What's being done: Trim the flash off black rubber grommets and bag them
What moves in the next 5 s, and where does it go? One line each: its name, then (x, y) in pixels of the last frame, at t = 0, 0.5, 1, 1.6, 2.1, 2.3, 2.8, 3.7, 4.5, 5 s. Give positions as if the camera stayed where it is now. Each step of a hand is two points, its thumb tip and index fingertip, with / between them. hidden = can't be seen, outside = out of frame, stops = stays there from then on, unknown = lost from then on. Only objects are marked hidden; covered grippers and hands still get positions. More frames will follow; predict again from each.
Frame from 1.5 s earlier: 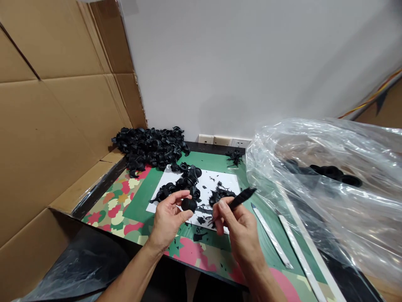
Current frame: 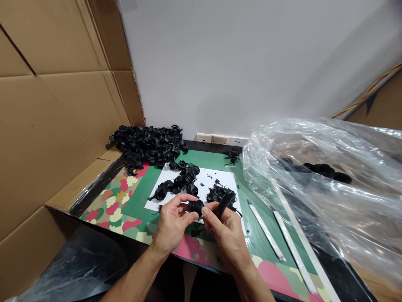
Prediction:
black-handled trimming tool: (220, 208) (217, 207) (211, 206) (234, 213) (234, 214) (233, 214) (253, 216) (232, 213) (240, 214) (236, 211)
ribbed black rubber grommet: (195, 207) (193, 205) (188, 204) (188, 206) (189, 206) (189, 206) (187, 208) (189, 209) stops
left hand: (199, 213)/(196, 201) (196, 206)/(193, 196) (191, 200)/(189, 200) (189, 204)/(190, 202) (192, 204)/(193, 202) (191, 205)/(192, 202) (190, 205)/(189, 205) (192, 205)/(193, 205) (195, 206)/(194, 207) (194, 208)/(195, 208)
right hand: (202, 206)/(202, 216) (200, 204)/(199, 214) (194, 203)/(193, 213) (216, 210)/(210, 203) (212, 211)/(209, 208) (213, 210)/(209, 208) (227, 202)/(224, 204) (212, 210)/(207, 210) (220, 209)/(214, 210) (217, 209)/(212, 209)

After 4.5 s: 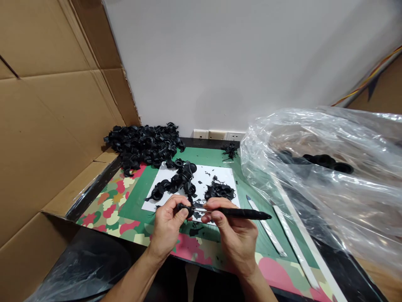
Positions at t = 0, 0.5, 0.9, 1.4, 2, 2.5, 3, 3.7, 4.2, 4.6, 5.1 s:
black-handled trimming tool: (236, 213) (232, 211) (218, 210) (239, 212) (233, 214) (233, 224) (252, 213) (234, 217) (241, 217) (234, 217) (233, 219)
ribbed black rubber grommet: (185, 211) (186, 212) (188, 214) (187, 211) (187, 212) (189, 212) (190, 215) stops
left hand: (190, 206)/(190, 207) (190, 208)/(191, 208) (191, 210)/(193, 213) (190, 207)/(191, 207) (190, 209)/(193, 208) (189, 210)/(193, 209) (192, 213)/(192, 211) (193, 215)/(196, 212) (193, 215)/(196, 209) (193, 216)/(198, 209) (195, 217)/(199, 211)
right hand: (215, 209)/(209, 210) (212, 209)/(207, 210) (213, 208)/(204, 219) (219, 209)/(213, 209) (214, 210)/(209, 209) (208, 222)/(202, 217) (229, 204)/(224, 201) (216, 213)/(210, 210) (223, 214)/(215, 210) (217, 215)/(211, 211) (216, 219)/(209, 215)

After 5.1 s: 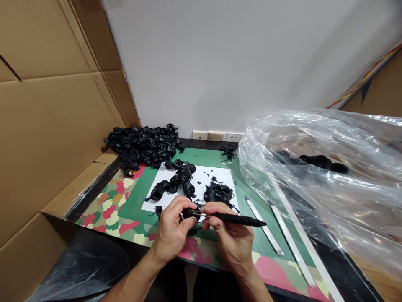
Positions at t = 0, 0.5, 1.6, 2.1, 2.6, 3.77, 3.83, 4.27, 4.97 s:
black-handled trimming tool: (231, 218) (265, 222) (212, 204) (207, 203) (203, 202) (206, 202) (206, 203) (207, 204) (228, 198)
ribbed black rubber grommet: (192, 215) (195, 227) (188, 209) (188, 210) (185, 205) (187, 202) (188, 204) (190, 210) (181, 206)
left hand: (194, 217)/(198, 211) (195, 225)/(199, 222) (191, 215)/(190, 201) (188, 212)/(188, 202) (184, 206)/(190, 205) (192, 209)/(192, 196) (191, 210)/(192, 197) (196, 217)/(195, 202) (175, 199)/(186, 197)
right hand: (215, 218)/(208, 214) (232, 206)/(229, 207) (200, 209)/(200, 213) (194, 207)/(196, 214) (192, 204)/(193, 214) (193, 203)/(193, 209) (193, 203)/(193, 210) (194, 206)/(194, 213) (214, 199)/(216, 208)

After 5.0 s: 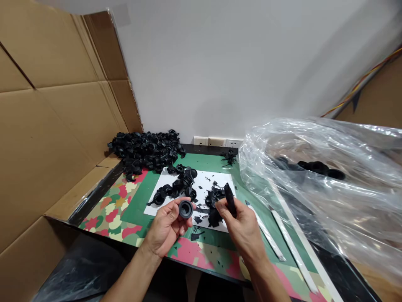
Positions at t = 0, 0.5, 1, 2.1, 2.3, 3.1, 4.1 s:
black-handled trimming tool: (231, 202) (232, 203) (203, 208) (227, 205) (228, 208) (228, 208) (192, 212)
left hand: (180, 202)/(189, 200) (179, 201)/(187, 197) (183, 203)/(190, 200) (179, 200)/(187, 199) (179, 197)/(188, 199) (181, 195)/(190, 198) (188, 204)/(190, 201)
right hand: (217, 202)/(218, 212) (217, 202)/(218, 207) (195, 209)/(193, 217) (217, 207)/(215, 212) (218, 210)/(219, 218) (216, 206)/(211, 207) (193, 217)/(190, 223)

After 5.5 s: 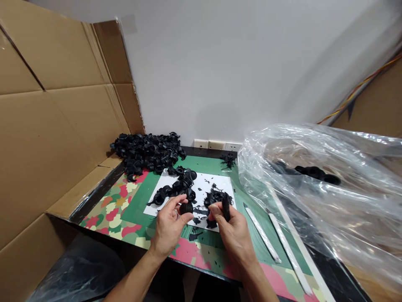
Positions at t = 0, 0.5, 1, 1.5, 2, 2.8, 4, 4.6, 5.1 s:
black-handled trimming tool: (226, 209) (217, 209) (357, 206) outside (354, 156) (187, 182) (199, 173) (193, 177) (196, 183)
ribbed black rubber grommet: (186, 208) (193, 212) (302, 196) (365, 148) hidden hidden hidden hidden hidden
heap of black rubber trimmings: (217, 200) (217, 200) (217, 200) (223, 186) (228, 164) (224, 163) stops
strip of untrimmed black grommets: (178, 186) (178, 186) (178, 186) (178, 186) (178, 186) (177, 178) (187, 183) (185, 189) (187, 192)
left hand: (194, 212)/(187, 197) (195, 220)/(192, 191) (207, 188)/(211, 182) (214, 185)/(223, 188) (229, 156)/(226, 152) (174, 188)/(179, 184) (192, 173)/(189, 169) (187, 168)/(181, 179) (190, 174)/(185, 182)
right hand: (212, 204)/(211, 214) (200, 212)/(202, 206) (310, 194)/(305, 190) (379, 145)/(377, 142) (335, 158)/(328, 155) (187, 186)/(189, 188) (200, 159)/(197, 170) (188, 179)/(191, 179) (194, 184)/(196, 188)

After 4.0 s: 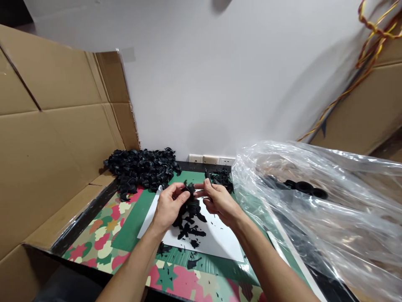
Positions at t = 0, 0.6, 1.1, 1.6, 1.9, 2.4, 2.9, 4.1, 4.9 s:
black-handled trimming tool: (199, 192) (192, 196) (195, 202) (198, 199) (194, 190) (192, 208) (209, 194) (207, 215) (229, 218)
strip of untrimmed black grommets: (187, 206) (185, 212) (187, 214) (188, 213) (186, 211) (191, 216) (190, 208) (196, 204) (204, 205)
ribbed black rubber grommet: hidden hidden hidden hidden hidden (189, 200) (174, 192) (173, 200) (173, 200)
ribbed black rubber grommet: hidden hidden hidden hidden hidden hidden hidden (201, 226) (194, 220)
left hand: (191, 192)/(188, 188) (186, 188)/(180, 199) (189, 193)/(184, 202) (189, 193)/(195, 197) (194, 180)/(194, 186) (186, 185)/(187, 186) (175, 186)/(177, 185) (199, 227)/(206, 229) (200, 224)/(194, 213)
right hand: (199, 179)/(195, 188) (187, 199)/(190, 198) (194, 204)/(195, 207) (204, 200)/(200, 204) (196, 187)/(195, 191) (198, 212)/(192, 209) (212, 193)/(208, 194) (215, 208)/(213, 208) (218, 215)/(216, 217)

